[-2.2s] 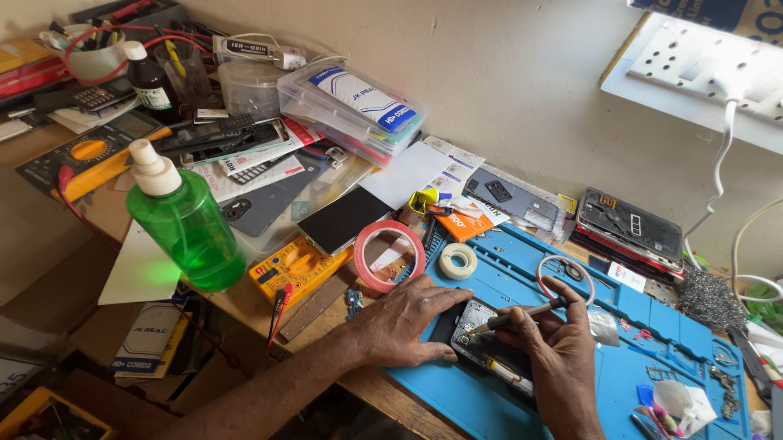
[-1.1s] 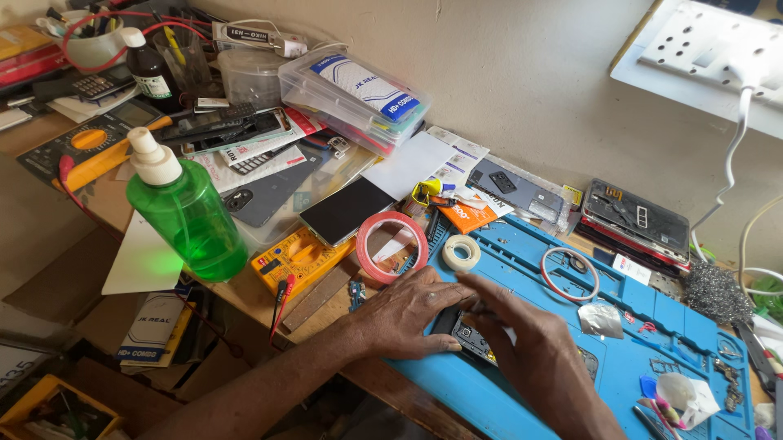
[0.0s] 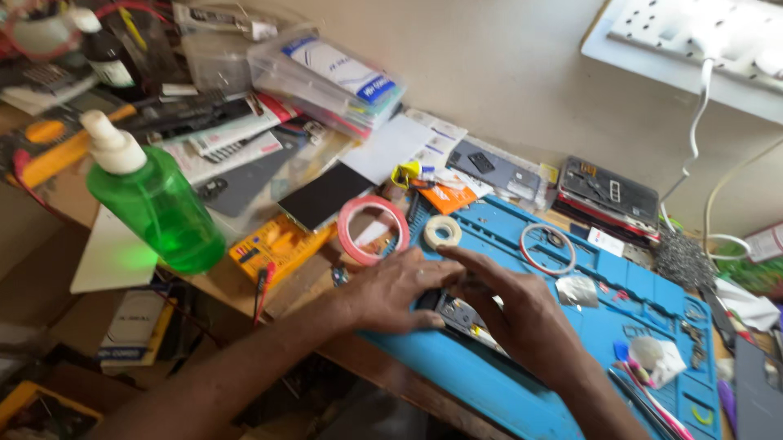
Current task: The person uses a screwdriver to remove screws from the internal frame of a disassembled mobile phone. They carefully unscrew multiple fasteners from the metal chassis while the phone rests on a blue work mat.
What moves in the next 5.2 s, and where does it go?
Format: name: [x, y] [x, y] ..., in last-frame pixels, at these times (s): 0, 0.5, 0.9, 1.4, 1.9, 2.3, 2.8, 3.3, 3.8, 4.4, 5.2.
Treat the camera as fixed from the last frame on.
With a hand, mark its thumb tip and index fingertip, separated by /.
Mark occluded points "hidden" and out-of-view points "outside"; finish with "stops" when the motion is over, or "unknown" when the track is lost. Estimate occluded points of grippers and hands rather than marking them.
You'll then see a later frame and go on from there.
black precision screwdriver: [455, 280] [471, 280] [494, 267] [552, 298] [608, 327] [653, 350] [556, 267] [542, 259] [548, 262] [528, 295] [521, 296]
opened phone with exposed internals: [477, 323] [477, 323] [477, 323] [506, 326] [521, 336] stops
left hand: [438, 330]/[463, 277] [438, 326]/[451, 282] [438, 329]/[459, 281] [437, 301]/[449, 273] [450, 300]/[473, 273] [465, 336]/[489, 255] [468, 335]/[471, 254] [429, 323]/[424, 261] [432, 323]/[434, 262] [448, 339]/[451, 307] [451, 343]/[458, 309]
right hand: [460, 295]/[451, 243] [455, 290]/[456, 242] [496, 275]/[500, 232] [531, 380]/[555, 307] [555, 390]/[576, 323] [734, 308]/[656, 314] [559, 267]/[584, 241] [534, 263]/[568, 229] [542, 265]/[578, 233] [523, 298]/[566, 261] [510, 302]/[548, 260]

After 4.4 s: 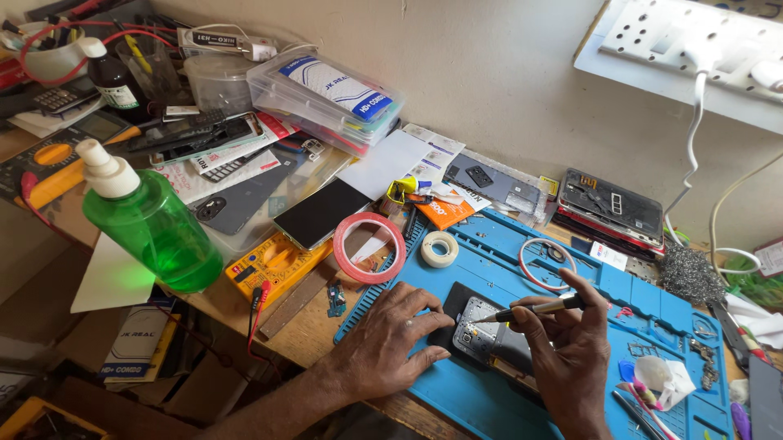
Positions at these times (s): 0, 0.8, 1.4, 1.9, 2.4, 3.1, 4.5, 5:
black precision screwdriver: [526, 310] [519, 312] [479, 302] [482, 300] [477, 293] [495, 302] [555, 303] [534, 316]
left hand: [445, 358]/[447, 325] [448, 362]/[455, 326] [466, 388]/[472, 339] [493, 427]/[512, 380] [516, 427]/[526, 383] [516, 417]/[529, 389] [464, 359]/[467, 328] [449, 356]/[452, 322]
right hand: [522, 314]/[564, 276] [508, 318]/[546, 275] [464, 308]/[471, 258] [473, 308]/[474, 255] [469, 305]/[473, 252] [497, 310]/[503, 257] [589, 297]/[602, 265] [569, 309]/[574, 278]

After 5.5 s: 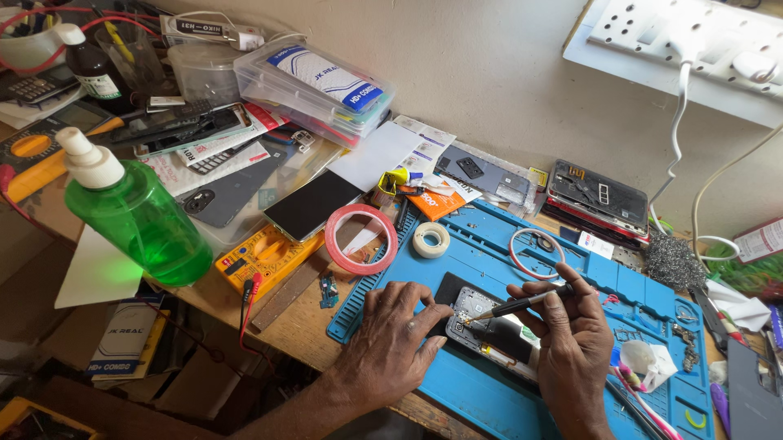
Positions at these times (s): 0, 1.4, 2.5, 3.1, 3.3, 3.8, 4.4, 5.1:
black precision screwdriver: [519, 304] [485, 297] [478, 307] [484, 300] [480, 296] [539, 259] [533, 261] [543, 262]
left hand: [442, 348]/[445, 313] [461, 357]/[470, 273] [462, 355]/[468, 275] [464, 355]/[468, 274] [462, 354]/[468, 274] [459, 307]/[450, 254] [448, 291]/[449, 259] [486, 273]/[493, 241]
right hand: [553, 297]/[556, 268] [473, 310]/[481, 263] [474, 311]/[480, 266] [479, 314]/[485, 266] [485, 313]/[490, 267] [546, 255]/[570, 222] [540, 258]/[563, 226] [554, 256]/[580, 227]

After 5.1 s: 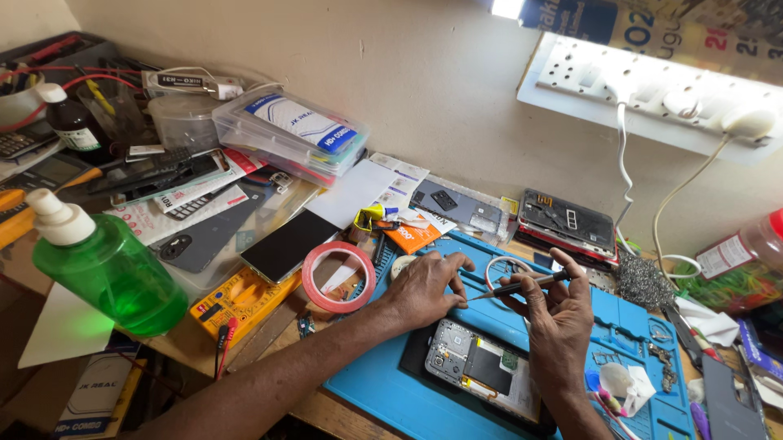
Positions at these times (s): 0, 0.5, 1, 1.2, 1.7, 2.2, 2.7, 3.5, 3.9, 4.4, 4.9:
black precision screwdriver: [516, 287] [508, 286] [503, 292] [498, 299] [494, 298] [492, 298] [492, 296] [494, 298] [495, 297] [479, 302] [469, 295]
left hand: [464, 301]/[469, 269] [447, 293]/[457, 269] [445, 287]/[452, 267] [444, 296]/[447, 277] [442, 301]/[441, 290] [441, 301]/[440, 292] [441, 302]/[442, 294] [440, 304]/[441, 296] [439, 303]/[440, 296] [439, 304]/[439, 298] [428, 302]/[435, 284]
right hand: [525, 281]/[548, 252] [513, 283]/[533, 253] [512, 284]/[531, 254] [507, 290]/[522, 258] [505, 291]/[519, 261] [501, 292]/[515, 262] [500, 291]/[514, 261] [501, 293]/[515, 261] [502, 295]/[517, 261] [479, 306]/[486, 263] [450, 300]/[450, 261]

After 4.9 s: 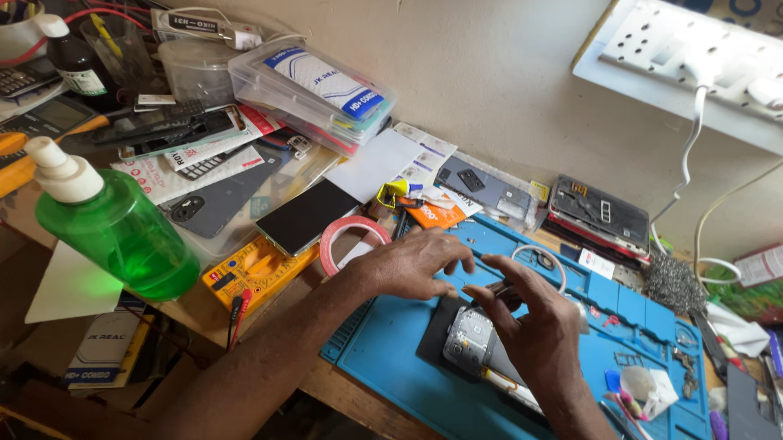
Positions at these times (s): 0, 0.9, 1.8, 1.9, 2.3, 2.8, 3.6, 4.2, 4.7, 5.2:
black precision screwdriver: [499, 293] [486, 289] [533, 271] [521, 273] [514, 275] [553, 315] stops
left hand: [449, 293]/[457, 275] [522, 438]/[536, 395] [463, 416]/[479, 381] [445, 409]/[442, 363] [436, 398]/[425, 352] [483, 402]/[473, 338] [487, 398]/[478, 339] stops
right hand: [477, 296]/[481, 254] [476, 298]/[473, 250] [532, 264]/[564, 226] [523, 269]/[553, 231] [516, 272]/[544, 237] [556, 303]/[584, 280] [554, 306]/[582, 283] [552, 314]/[589, 286] stops

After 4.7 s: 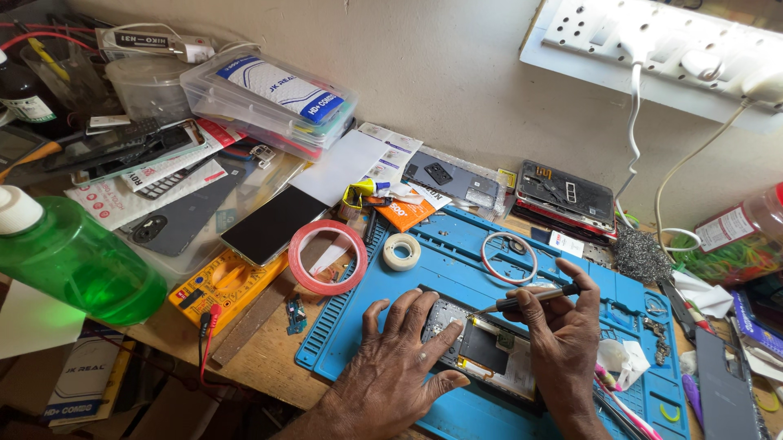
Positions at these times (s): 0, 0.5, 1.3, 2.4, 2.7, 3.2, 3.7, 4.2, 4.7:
black precision screwdriver: [526, 301] [525, 300] [499, 295] [497, 296] [493, 300] [487, 268] [498, 270] [521, 318] [518, 321]
left hand: [463, 385]/[454, 328] [463, 384]/[454, 328] [463, 382]/[455, 330] [458, 370]/[463, 330] [456, 371]/[460, 331] [424, 338]/[422, 299] [413, 326]/[414, 290] [437, 357]/[446, 332] [429, 343]/[430, 312]
right hand: [523, 297]/[558, 266] [523, 296]/[556, 264] [480, 302]/[487, 257] [481, 302]/[494, 250] [491, 304]/[497, 251] [487, 266]/[505, 230] [497, 270]/[520, 235] [525, 308]/[551, 278] [522, 311]/[547, 280]

